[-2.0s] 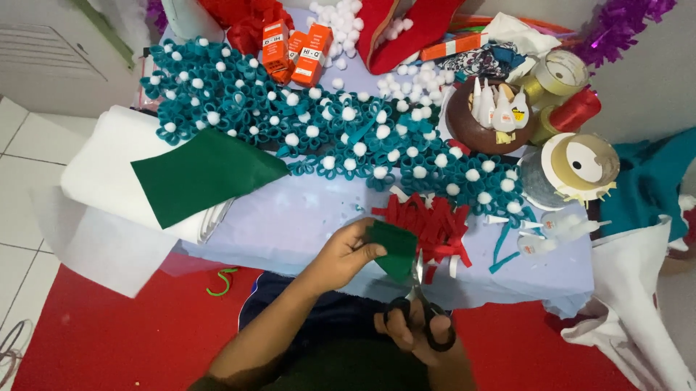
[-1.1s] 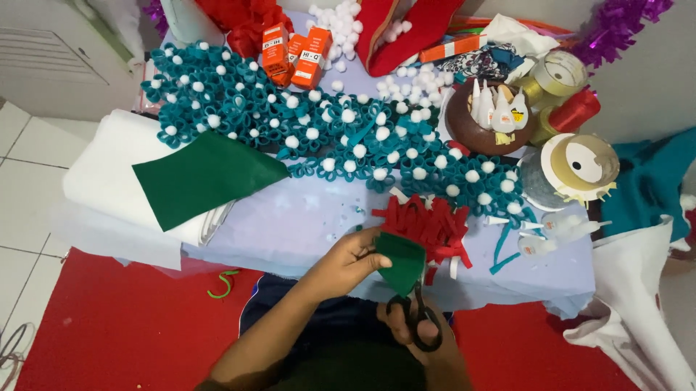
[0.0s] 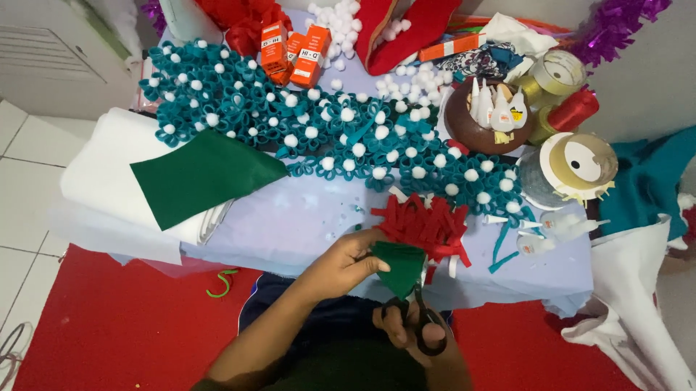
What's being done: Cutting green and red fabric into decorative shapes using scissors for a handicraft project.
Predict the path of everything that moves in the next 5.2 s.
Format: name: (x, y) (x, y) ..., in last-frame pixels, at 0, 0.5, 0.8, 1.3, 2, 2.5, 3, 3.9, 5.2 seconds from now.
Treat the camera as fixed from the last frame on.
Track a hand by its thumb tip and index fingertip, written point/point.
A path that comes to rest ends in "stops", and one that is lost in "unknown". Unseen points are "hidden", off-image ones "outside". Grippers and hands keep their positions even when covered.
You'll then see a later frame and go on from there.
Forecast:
black-handled scissors: (418, 302) (415, 304) (420, 300) (454, 305) (427, 283) (420, 283) (417, 282) (437, 254) (452, 262)
green felt strip: (399, 267) (397, 265) (398, 271) (381, 248) (319, 199) (310, 189) (299, 188) (390, 265) (382, 249)
left hand: (388, 261)/(390, 261) (388, 259)/(389, 261) (384, 264)/(390, 258) (371, 245)/(376, 241) (330, 219)/(321, 198) (298, 195)/(300, 186) (283, 191)/(280, 180) (387, 262)/(390, 224) (405, 275)/(410, 261)
right hand: (433, 327)/(403, 340) (427, 330)/(397, 334) (436, 324)/(403, 331) (472, 334)/(428, 337) (415, 300)/(400, 305) (410, 299)/(395, 306) (408, 298)/(392, 308) (402, 256)/(404, 258) (417, 254)/(418, 261)

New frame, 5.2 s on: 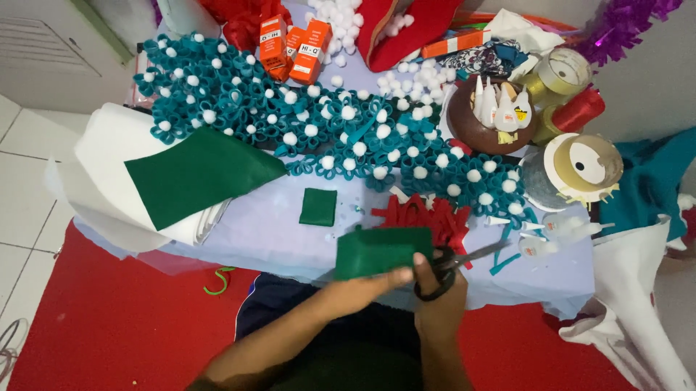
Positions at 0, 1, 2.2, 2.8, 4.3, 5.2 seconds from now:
black-handled scissors: (454, 264) (408, 281) (413, 271) (413, 273) (412, 276) (412, 270)
green felt strip: (383, 251) (364, 222) (372, 213) (371, 214) (370, 222) (373, 228)
left hand: (406, 279)/(411, 264) (393, 226)/(383, 210) (399, 215)/(394, 199) (399, 217)/(393, 199) (402, 229)/(393, 202) (403, 227)/(395, 232)
right hand: (419, 256)/(419, 262) (399, 303)/(391, 311) (407, 287)/(400, 304) (402, 289)/(396, 304) (406, 297)/(393, 305) (399, 287)/(393, 296)

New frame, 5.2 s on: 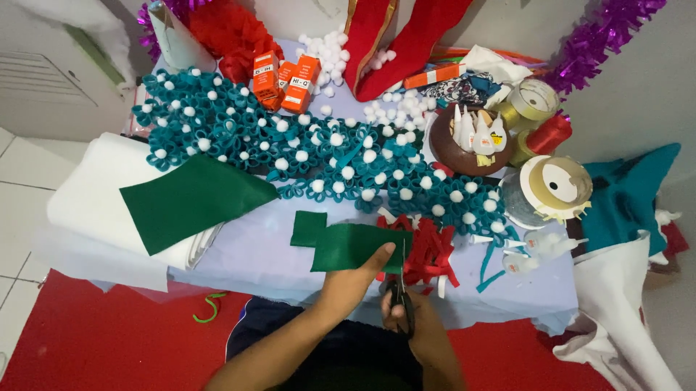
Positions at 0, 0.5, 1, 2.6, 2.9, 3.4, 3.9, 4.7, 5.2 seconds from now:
green felt strip: (361, 248) (363, 248) (364, 249) (355, 232) (359, 239) (360, 239) (361, 239) (364, 244) (368, 248)
left hand: (389, 246)/(383, 251) (392, 247)/(388, 244) (395, 251)/(388, 246) (379, 235)/(376, 221) (386, 242)/(380, 229) (388, 242)/(382, 232) (388, 241)/(382, 227) (395, 250)/(385, 231) (397, 257)/(390, 240)

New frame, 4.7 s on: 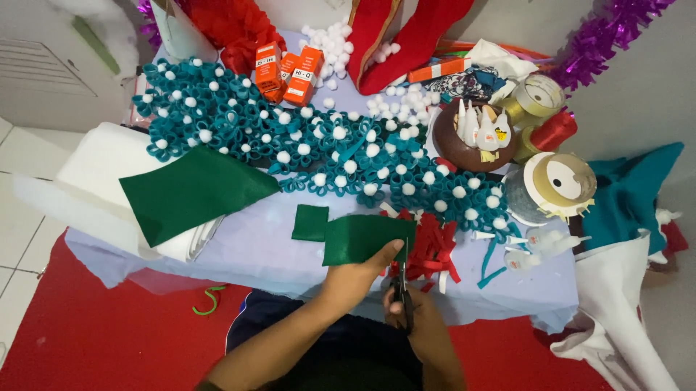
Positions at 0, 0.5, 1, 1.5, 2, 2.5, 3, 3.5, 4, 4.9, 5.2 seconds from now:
black-handled scissors: (403, 286) (406, 283) (407, 282) (409, 283) (409, 283) (412, 283) (422, 273) (411, 286) (418, 290) (394, 289) (394, 291)
left hand: (398, 245)/(388, 226) (401, 252)/(393, 235) (401, 252)/(393, 232) (402, 259)/(395, 252) (401, 257)/(394, 244) (400, 259)/(398, 245) (392, 246)/(389, 231) (383, 243)/(381, 255) (391, 243)/(393, 230) (396, 237)/(392, 220) (395, 234)/(392, 225)
right hand: (387, 302)/(384, 310) (390, 302)/(386, 306) (389, 299)/(386, 307) (393, 299)/(389, 306) (396, 300)/(394, 309) (404, 298)/(392, 310) (431, 278)/(396, 287) (413, 298)/(366, 292) (417, 315)/(375, 287) (381, 306)/(371, 305) (381, 312)/(376, 312)

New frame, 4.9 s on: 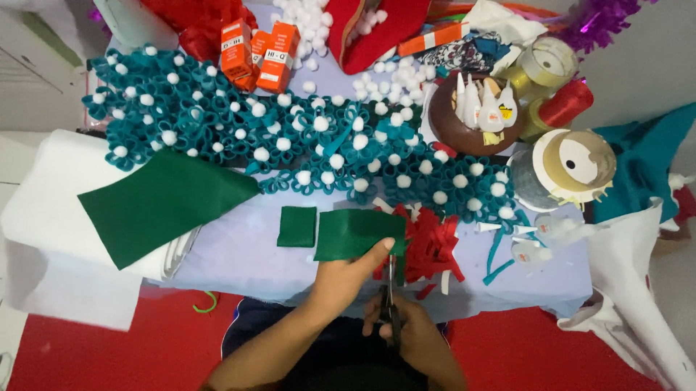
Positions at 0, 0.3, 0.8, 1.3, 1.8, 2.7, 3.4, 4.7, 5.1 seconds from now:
black-handled scissors: (389, 299) (391, 297) (397, 295) (399, 294) (397, 293) (399, 294) (400, 293) (407, 290) (408, 291)
green felt strip: (360, 234) (359, 235) (363, 234) (360, 236) (360, 235) (367, 242) (366, 246) (370, 255) (369, 254)
left hand: (388, 244)/(383, 221) (387, 242)/(383, 229) (390, 244)/(387, 226) (384, 243)/(378, 221) (386, 242)/(380, 219) (393, 254)/(382, 228) (393, 259)/(386, 237) (398, 268)/(394, 264) (397, 267)/(389, 256)
right hand: (374, 323)/(365, 315) (376, 324)/(372, 321) (381, 320)/(378, 322) (386, 319)/(381, 324) (382, 314)/(380, 325) (387, 318)/(377, 321) (386, 319)/(378, 322) (391, 313)/(388, 317) (394, 316)/(388, 317)

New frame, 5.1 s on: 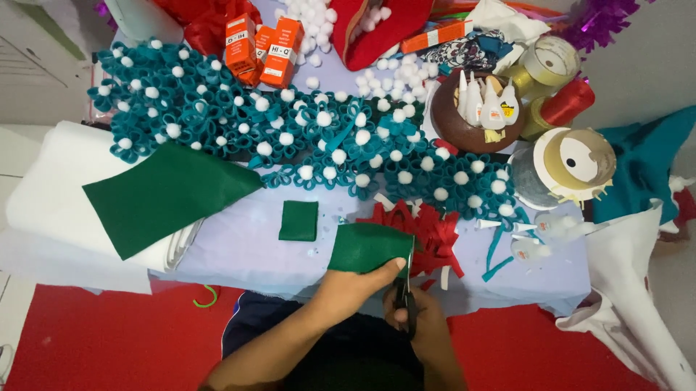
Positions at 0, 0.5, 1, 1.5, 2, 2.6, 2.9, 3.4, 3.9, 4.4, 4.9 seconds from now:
black-handled scissors: (409, 285) (411, 285) (390, 298) (399, 294) (399, 294) (398, 294) (396, 295) (398, 293) stops
green felt strip: (372, 248) (372, 250) (357, 234) (366, 232) (368, 235) (369, 237) (367, 236) (368, 238) (370, 236) (375, 244) (376, 244)
left hand: (399, 261)/(391, 250) (398, 263)/(393, 259) (383, 244)/(380, 226) (387, 245)/(383, 216) (390, 248)/(385, 225) (390, 249)/(387, 229) (389, 247)/(384, 224) (391, 248)/(386, 227) (391, 246)/(387, 224) (398, 255)/(394, 238) (399, 255)/(396, 232)
right hand: (396, 308)/(390, 310) (400, 306)/(394, 314) (383, 322)/(366, 316) (381, 310)/(377, 319) (383, 313)/(377, 317) (384, 312)/(377, 319) (383, 315)/(375, 320) (385, 311)/(377, 318) (383, 308)/(381, 318) (386, 308)/(382, 316) (388, 305)/(381, 315)

